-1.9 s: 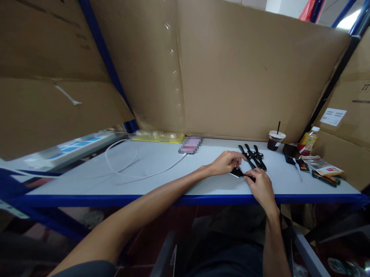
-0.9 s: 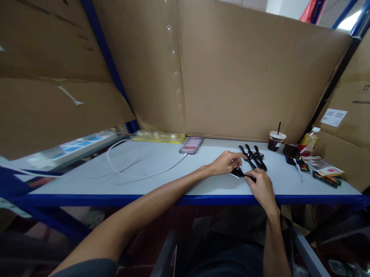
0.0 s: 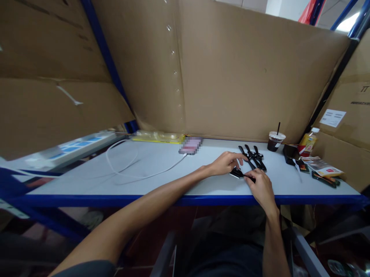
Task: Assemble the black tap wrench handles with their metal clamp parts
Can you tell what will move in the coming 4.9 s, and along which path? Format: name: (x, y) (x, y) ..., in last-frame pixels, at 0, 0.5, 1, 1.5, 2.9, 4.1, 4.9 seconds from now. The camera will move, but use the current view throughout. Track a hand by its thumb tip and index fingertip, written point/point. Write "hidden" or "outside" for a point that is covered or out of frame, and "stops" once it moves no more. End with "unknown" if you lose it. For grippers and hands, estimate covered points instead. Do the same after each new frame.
left hand: (231, 165)/(247, 162) (232, 162)/(246, 160) (229, 166)/(236, 168) (228, 167)/(230, 172) (237, 170)/(237, 167) (230, 166)/(238, 169) (233, 166)/(240, 170)

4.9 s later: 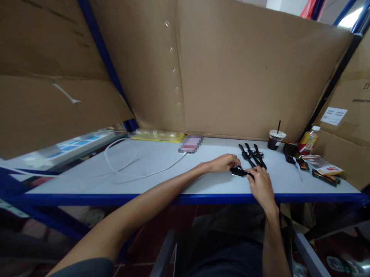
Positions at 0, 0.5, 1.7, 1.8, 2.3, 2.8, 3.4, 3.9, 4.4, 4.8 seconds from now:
left hand: (233, 164)/(240, 168) (233, 165)/(239, 169) (235, 164)/(242, 167) (234, 164)/(243, 167) (234, 164)/(245, 167) (235, 165)/(245, 167) (230, 171)/(232, 172) (230, 171)/(231, 172) (228, 171)/(232, 171) (230, 174)/(229, 172)

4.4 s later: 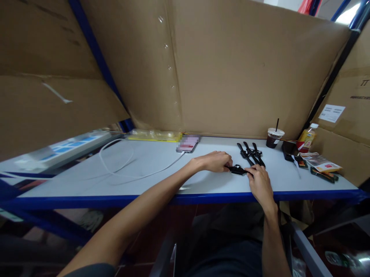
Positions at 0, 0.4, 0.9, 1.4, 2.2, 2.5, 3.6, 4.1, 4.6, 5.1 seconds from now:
left hand: (226, 170)/(230, 170) (228, 173)/(228, 171) (234, 167)/(238, 170) (234, 167)/(240, 171) (232, 171)/(229, 169) (232, 171)/(229, 170) (231, 170)/(230, 171) (230, 168)/(228, 171) (229, 172)/(229, 170) (229, 169)/(232, 169)

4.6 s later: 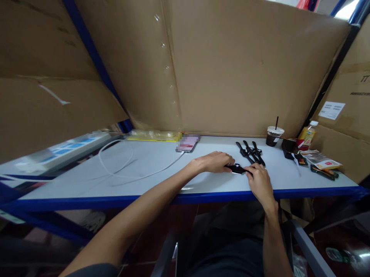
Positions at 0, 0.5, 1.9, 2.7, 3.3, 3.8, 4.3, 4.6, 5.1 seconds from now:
black watch-like strap with metal centre: (238, 168) (237, 169) (237, 168) (237, 169) (238, 168) (230, 152) (230, 153) (238, 159) (241, 159)
black watch-like strap with metal centre: (258, 152) (258, 152) (258, 152) (258, 152) (258, 152) (258, 152) (259, 154) (264, 162) (263, 163)
left hand: (229, 171)/(229, 169) (229, 167)/(233, 168) (230, 163)/(230, 163) (231, 165)/(229, 167) (236, 159)/(240, 158) (230, 158)/(234, 153) (230, 159)/(235, 154) (237, 168)/(244, 159) (241, 170)/(245, 162)
right hand: (248, 172)/(242, 168) (243, 173)/(242, 173) (243, 173)/(247, 176) (252, 174)/(250, 170) (252, 179)/(252, 178) (264, 169)/(262, 159) (264, 171)/(262, 166) (268, 170)/(270, 167) (267, 170)/(270, 173)

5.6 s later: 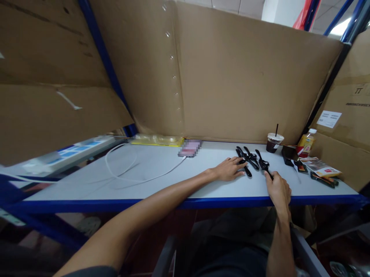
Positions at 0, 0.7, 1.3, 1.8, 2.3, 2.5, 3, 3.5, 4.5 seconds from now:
black watch-like strap with metal centre: (264, 165) (241, 174) (248, 170) (248, 169) (236, 176) stops
left hand: (245, 173)/(248, 164) (226, 149)/(233, 145) (229, 156)/(236, 154) (231, 158)/(236, 157) (239, 172)/(232, 173) (236, 169)/(231, 172) (234, 169)/(231, 172) (233, 167)/(230, 170) (234, 170)/(232, 173)
right hand: (267, 173)/(270, 177) (248, 182)/(251, 184) (254, 178)/(257, 180) (254, 178)/(257, 179) (244, 179)/(244, 179) (244, 179)/(243, 178) (242, 180)/(243, 182) (233, 181)/(234, 181) (245, 178)/(245, 178)

